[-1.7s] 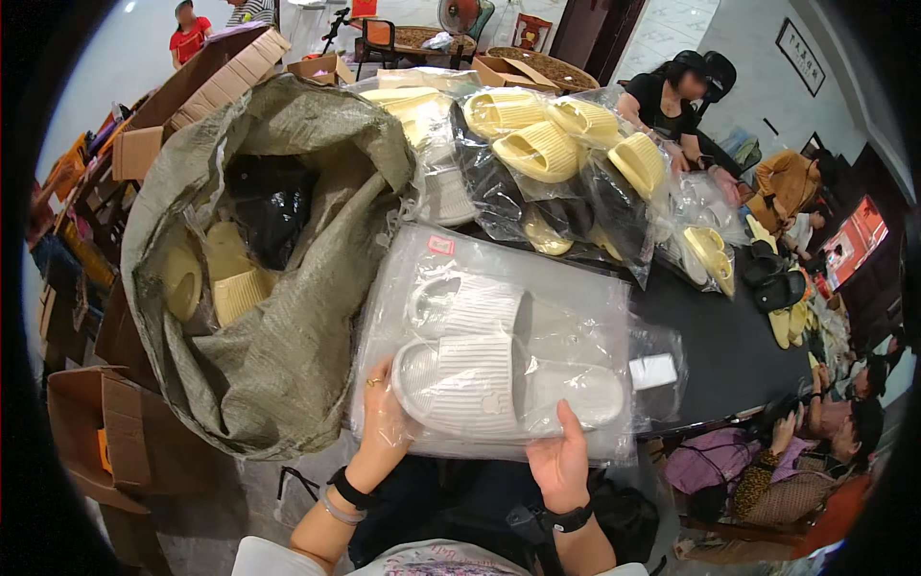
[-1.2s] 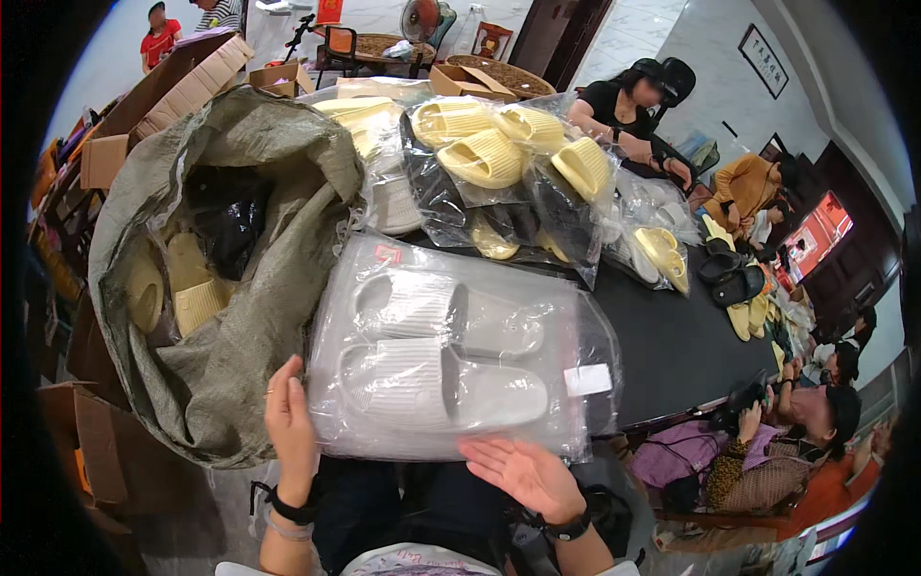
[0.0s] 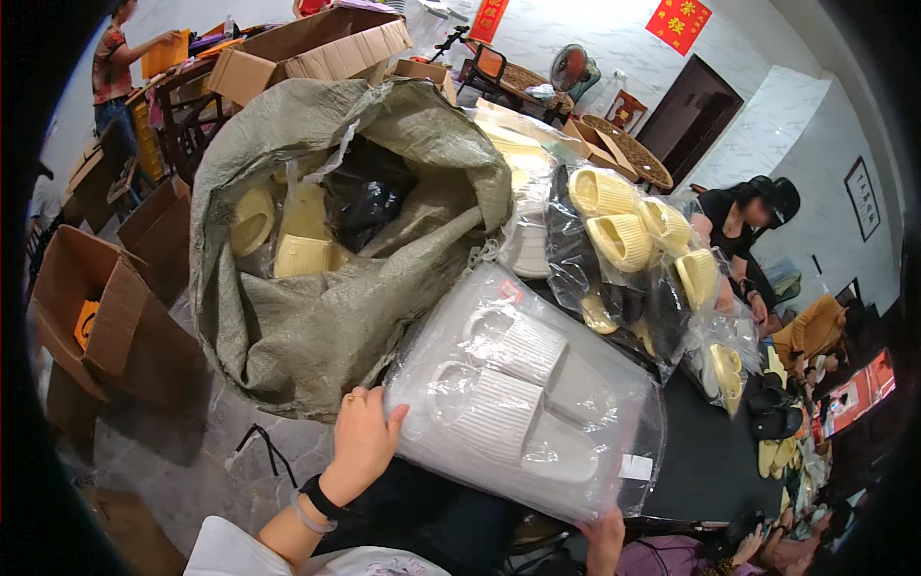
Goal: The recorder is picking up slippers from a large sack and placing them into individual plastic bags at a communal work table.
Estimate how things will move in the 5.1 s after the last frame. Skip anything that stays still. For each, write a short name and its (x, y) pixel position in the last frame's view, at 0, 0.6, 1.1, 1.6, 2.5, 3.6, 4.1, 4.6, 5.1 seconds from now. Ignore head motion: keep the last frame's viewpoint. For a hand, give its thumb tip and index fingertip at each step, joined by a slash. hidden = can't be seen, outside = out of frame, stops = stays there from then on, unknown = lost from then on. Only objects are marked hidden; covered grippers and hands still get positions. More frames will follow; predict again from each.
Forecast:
pair of white slippers: (518, 392) (518, 394) (512, 395) (515, 394) (518, 395) (517, 394) (554, 406) (718, 449) (499, 414)
left hand: (399, 413)/(380, 392) (381, 421)/(370, 418) (386, 415)/(364, 404) (413, 419)/(400, 407) (398, 423)/(395, 405) (455, 424)/(439, 374) (465, 435)/(442, 378) (475, 447)/(450, 382) (468, 432)/(468, 398)
right hand: (606, 518)/(606, 497) (600, 498)/(603, 483) (607, 493)/(613, 484) (610, 486)/(605, 475) (597, 490)/(603, 476) (562, 436)/(561, 398) (581, 422)/(584, 410) (722, 470)/(725, 471) (532, 439)/(534, 428)

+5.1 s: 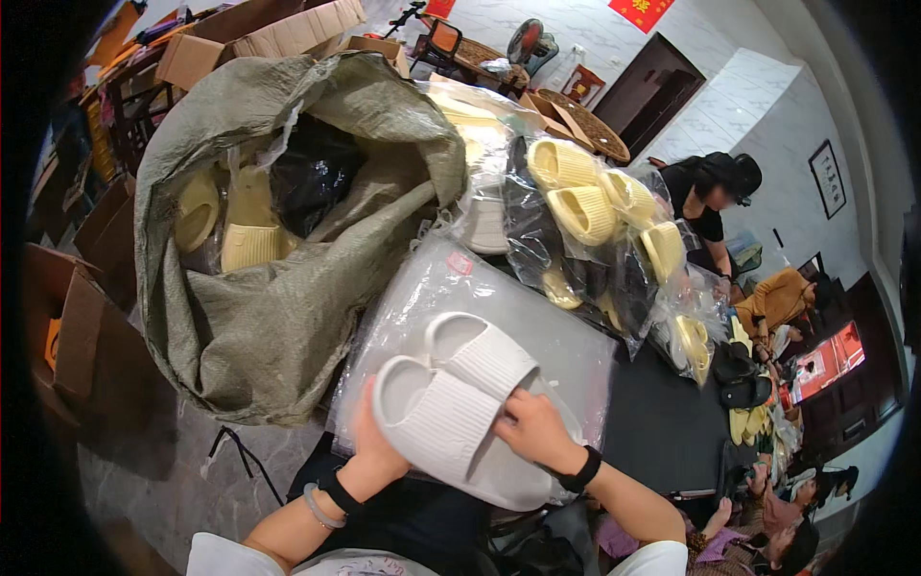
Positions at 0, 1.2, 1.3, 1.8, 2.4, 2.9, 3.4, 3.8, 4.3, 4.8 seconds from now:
pair of white slippers: (468, 408) (586, 398) (598, 401) (680, 408) stops
pair of yellow slippers: (646, 223) (646, 223) (646, 223) (646, 223) (588, 278) (478, 373) (486, 377) (474, 378) (487, 370) (489, 374)
clear plastic bag: (646, 238) (646, 238) (646, 238) (651, 248) (607, 280) (497, 367) (533, 388) (507, 384) (510, 373) (508, 381)
left hand: (435, 420)/(431, 384) (438, 423)/(416, 374) (435, 422)/(413, 374) (428, 420)/(406, 373) (431, 422)/(411, 374) (413, 412)/(407, 377) (387, 369)/(389, 324) (390, 372)/(393, 342) (397, 362)/(407, 331) (422, 389)/(405, 344)
right hand: (501, 422)/(502, 410) (601, 397)/(604, 384) (611, 400)/(614, 387) (647, 307)/(669, 288) (543, 366)/(551, 334) (595, 357)/(613, 330) (676, 385)/(659, 388) (595, 375)/(593, 356) (609, 360)/(603, 351) (584, 403)/(587, 411)

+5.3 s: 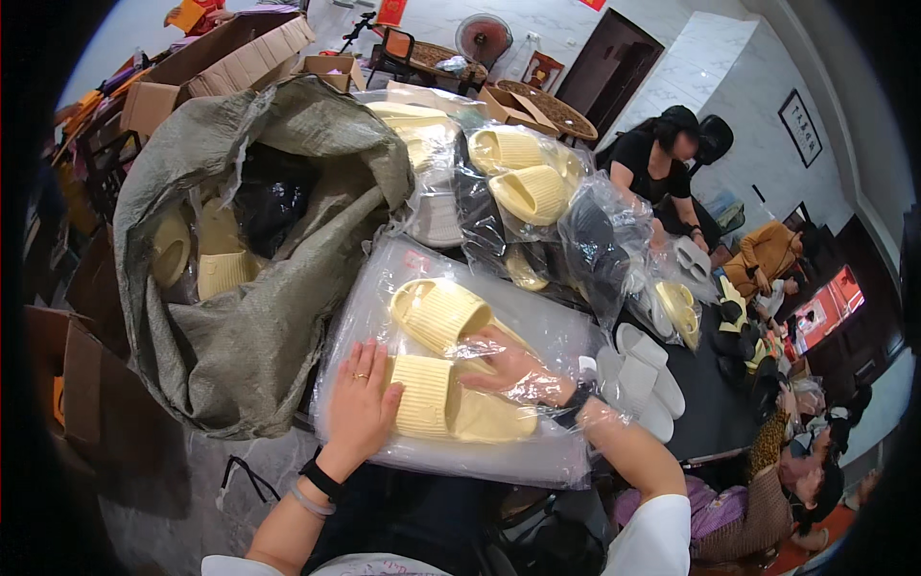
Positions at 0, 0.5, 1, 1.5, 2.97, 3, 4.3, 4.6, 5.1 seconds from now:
pair of yellow slippers: (453, 363) (560, 383) (661, 334) (475, 393) (658, 376) stops
pair of black slippers: (593, 248) (593, 248) (593, 248) (593, 248) (603, 238) (603, 236) (571, 357) (580, 357) (458, 345)
clear plastic bag: (596, 251) (596, 251) (596, 251) (596, 251) (607, 241) (607, 239) (550, 346) (557, 343) (480, 343)
left hand: (398, 388)/(379, 348) (422, 405)/(383, 352) (407, 403)/(385, 359) (407, 407)/(394, 365) (443, 405)/(426, 363) (444, 408)/(427, 365) (405, 376)/(401, 355) (413, 377)/(412, 348) (344, 373)/(346, 346)
right hand: (473, 381)/(467, 349) (580, 391)/(583, 382) (659, 352)/(652, 333) (483, 401)/(492, 401) (623, 284)/(628, 261) (622, 283)/(626, 265) (616, 334)/(597, 349) (620, 278)/(614, 285) (642, 302)/(643, 297)

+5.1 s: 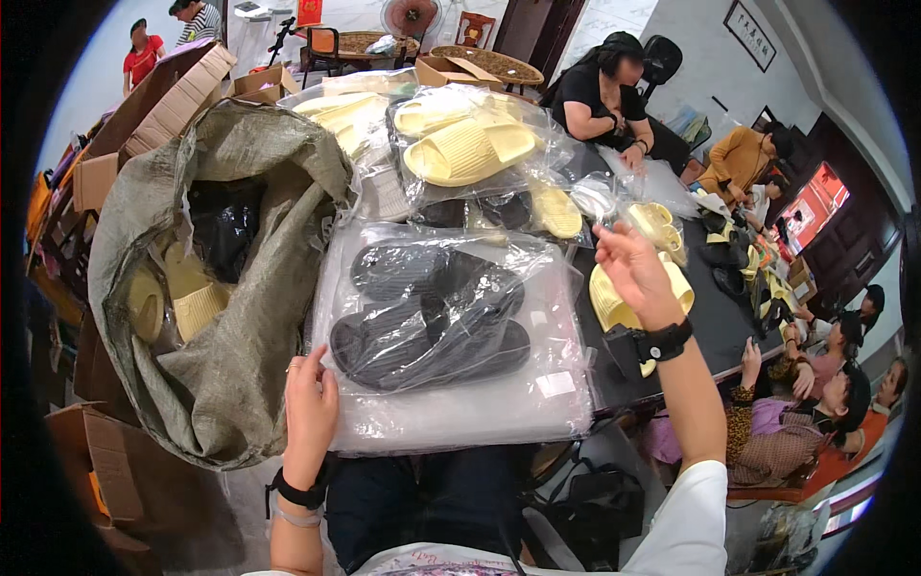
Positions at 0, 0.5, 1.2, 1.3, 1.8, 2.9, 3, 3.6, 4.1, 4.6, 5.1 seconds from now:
pair of black slippers: (427, 317) (433, 315) (440, 336) (438, 331) (421, 328) (634, 267) (531, 310) (537, 344) (395, 342) (515, 326) (621, 309)
clear plastic bag: (446, 310) (455, 313) (463, 332) (459, 326) (443, 320) (439, 335) (433, 342) stops
left hand: (327, 372)/(322, 347) (330, 368)/(328, 343) (372, 366)/(341, 326) (382, 373)/(342, 332) (391, 375)/(352, 335) (405, 390)/(361, 347) (399, 386)/(366, 345) (398, 387)/(365, 350) (388, 401)/(364, 364) (382, 385)/(352, 348) (384, 390)/(355, 349)
right hand: (606, 230)/(607, 224) (540, 242)/(546, 222) (570, 316)/(573, 312) (574, 298)/(575, 293) (491, 350)/(478, 301) (628, 302)/(627, 273) (538, 324)/(535, 318) (541, 333)/(553, 335) (409, 342)/(408, 332) (526, 312)/(535, 308) (618, 299)/(632, 301)

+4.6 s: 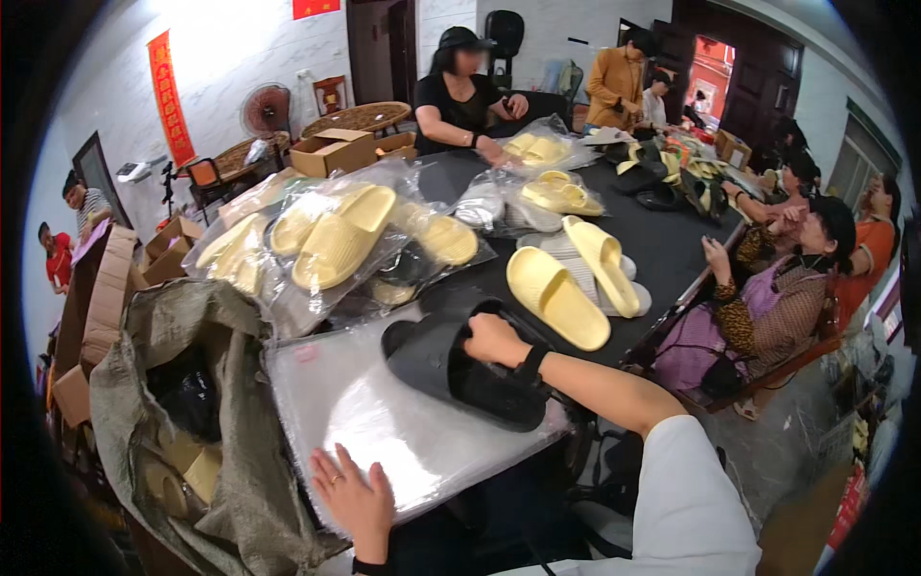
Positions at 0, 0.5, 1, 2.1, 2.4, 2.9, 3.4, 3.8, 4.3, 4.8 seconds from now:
pair of black slippers: (460, 363) (559, 289) stops
pair of yellow slippers: (199, 468) (199, 468) (199, 468) (199, 468) (193, 450) (114, 433) (340, 431) (352, 421) stops
clear plastic bag: hidden hidden hidden (177, 472) (188, 439) (115, 408) (356, 409) stops
left hand: (375, 470)/(335, 450) (378, 473)/(338, 451) (373, 473)/(334, 452) (191, 494)/(198, 510) (219, 469)/(219, 476) (109, 468)/(104, 437) (265, 410)/(259, 387) (245, 399)/(236, 390) (219, 387)/(233, 399) (260, 412)/(229, 394)
right hand: (467, 344)/(476, 335) (553, 281)/(569, 275) (411, 320)/(391, 328) (388, 348)/(375, 355) (394, 346)/(381, 353) (395, 343)/(382, 353) (417, 315)/(379, 340) (409, 322)/(376, 343) (403, 356)/(381, 347) (435, 311)/(414, 314)

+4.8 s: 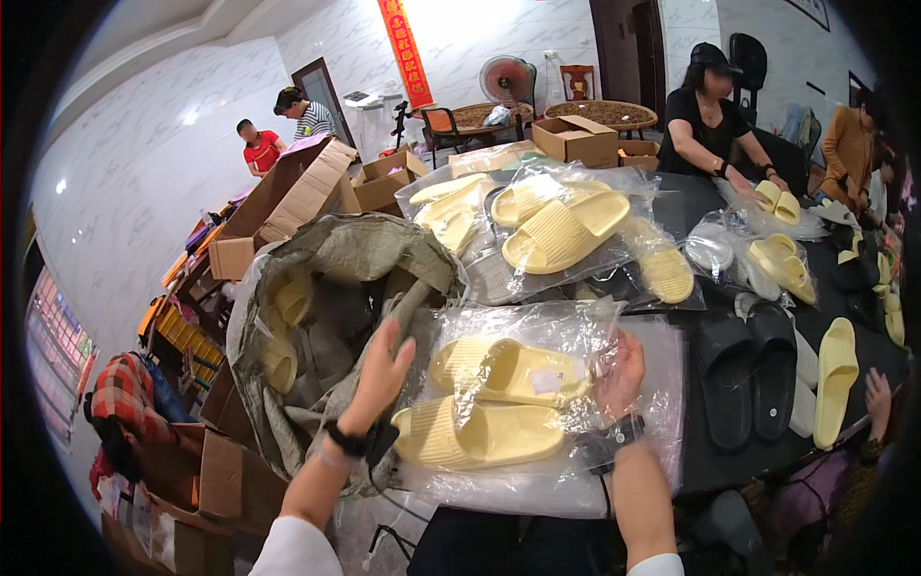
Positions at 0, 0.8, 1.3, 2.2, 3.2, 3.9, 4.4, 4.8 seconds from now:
pair of yellow slippers: (489, 400) (496, 398) (503, 406) (515, 408) (505, 406) (535, 400) (623, 397) (581, 401)
clear plastic bag: (507, 389) (521, 394) (540, 413) (553, 412) (530, 407) (542, 398) (628, 385) (592, 391)
left hand: (414, 349)/(394, 320) (438, 453)/(411, 419) (444, 465)/(420, 425) (445, 475)/(417, 432) (455, 482)/(437, 444) (449, 483)/(443, 459) (488, 483)/(474, 445) (483, 486)/(466, 449)
right hand: (629, 337)/(608, 330) (606, 383)/(608, 384) (670, 406)/(682, 384) (670, 418)/(680, 404) (586, 460)/(562, 438) (551, 407)/(546, 393) (628, 413)/(617, 378) (588, 411)/(576, 382)

